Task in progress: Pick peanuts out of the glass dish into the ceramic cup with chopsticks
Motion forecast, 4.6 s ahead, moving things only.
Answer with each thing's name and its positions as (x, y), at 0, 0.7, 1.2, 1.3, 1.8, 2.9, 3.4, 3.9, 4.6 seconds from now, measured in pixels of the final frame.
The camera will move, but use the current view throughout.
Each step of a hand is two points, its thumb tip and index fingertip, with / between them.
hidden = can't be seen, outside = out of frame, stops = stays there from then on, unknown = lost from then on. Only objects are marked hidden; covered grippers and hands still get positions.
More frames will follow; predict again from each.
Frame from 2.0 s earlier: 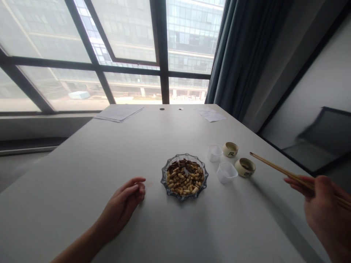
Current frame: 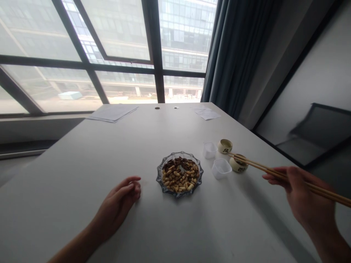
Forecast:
pair of wooden chopsticks: (285, 178) (209, 157) (210, 158) (211, 156) (209, 159) (206, 161) (244, 152) (292, 177) (253, 171)
small dark nut: hidden hidden hidden hidden hidden hidden (195, 149) (247, 152) hidden
right hand: (283, 167)/(274, 169) (195, 152)/(199, 166) (196, 155)/(199, 167) (197, 154)/(200, 165) (194, 157)/(198, 168) (192, 159)/(197, 172) (230, 140)/(227, 147) (304, 173)/(289, 177) (239, 161)/(234, 166)

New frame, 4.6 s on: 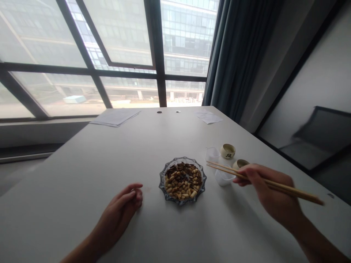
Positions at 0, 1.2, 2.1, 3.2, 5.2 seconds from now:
pair of wooden chopsticks: (260, 180) (210, 167) (211, 168) (271, 163) hidden
right hand: (245, 169)/(240, 174) (196, 164)/(200, 175) (197, 166)/(200, 175) (267, 151)/(264, 156) unknown

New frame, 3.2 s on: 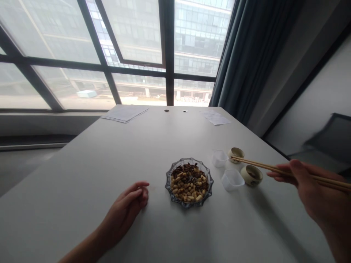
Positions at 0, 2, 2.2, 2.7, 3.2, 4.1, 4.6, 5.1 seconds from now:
pair of wooden chopsticks: (288, 173) hidden (296, 196) (232, 182) (226, 182) (223, 177) (250, 170) (315, 189)
small dark nut: hidden hidden hidden hidden hidden hidden (201, 167) (258, 166)

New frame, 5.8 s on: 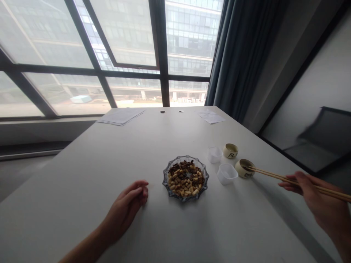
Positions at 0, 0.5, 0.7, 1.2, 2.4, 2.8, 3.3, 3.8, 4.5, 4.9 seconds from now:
pair of wooden chopsticks: (296, 183) (256, 179) (229, 177) (215, 173) (301, 176) (307, 185) (240, 189) (215, 177) (215, 174) (227, 167)
right hand: (296, 171)/(292, 175) (248, 171)/(242, 174) (221, 173)/(218, 180) (208, 169)/(206, 176) (312, 168)/(297, 172) (295, 174)/(291, 176) (232, 184)/(227, 191) (206, 173)/(204, 181) (210, 166)/(207, 171) (222, 159)/(218, 164)

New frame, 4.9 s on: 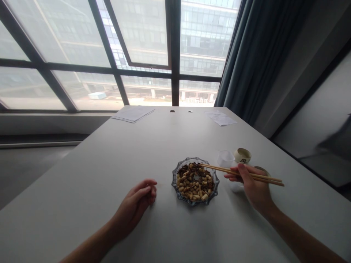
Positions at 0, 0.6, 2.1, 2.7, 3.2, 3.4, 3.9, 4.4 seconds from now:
pair of wooden chopsticks: (241, 174) (325, 194) (233, 186) (233, 186) (234, 188) (237, 187) (257, 185) (235, 186)
small dark nut: (200, 164) (267, 163) hidden hidden hidden hidden hidden hidden
right hand: (237, 165)/(231, 169) (348, 194)/(329, 196) (222, 185)/(220, 191) (223, 182)/(220, 188) (225, 182)/(220, 187) (229, 177)/(225, 182) (246, 174)/(239, 176) (224, 180)/(221, 185)

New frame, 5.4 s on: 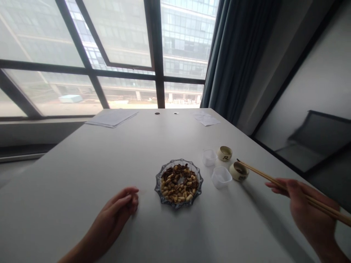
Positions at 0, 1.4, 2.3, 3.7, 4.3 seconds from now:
pair of wooden chopsticks: (290, 191) (217, 186) (289, 190) (213, 185) (208, 180)
right hand: (285, 179)/(278, 179) (208, 180)/(203, 185) (283, 180)/(279, 181) (201, 181)/(200, 190) (198, 175)/(196, 184)

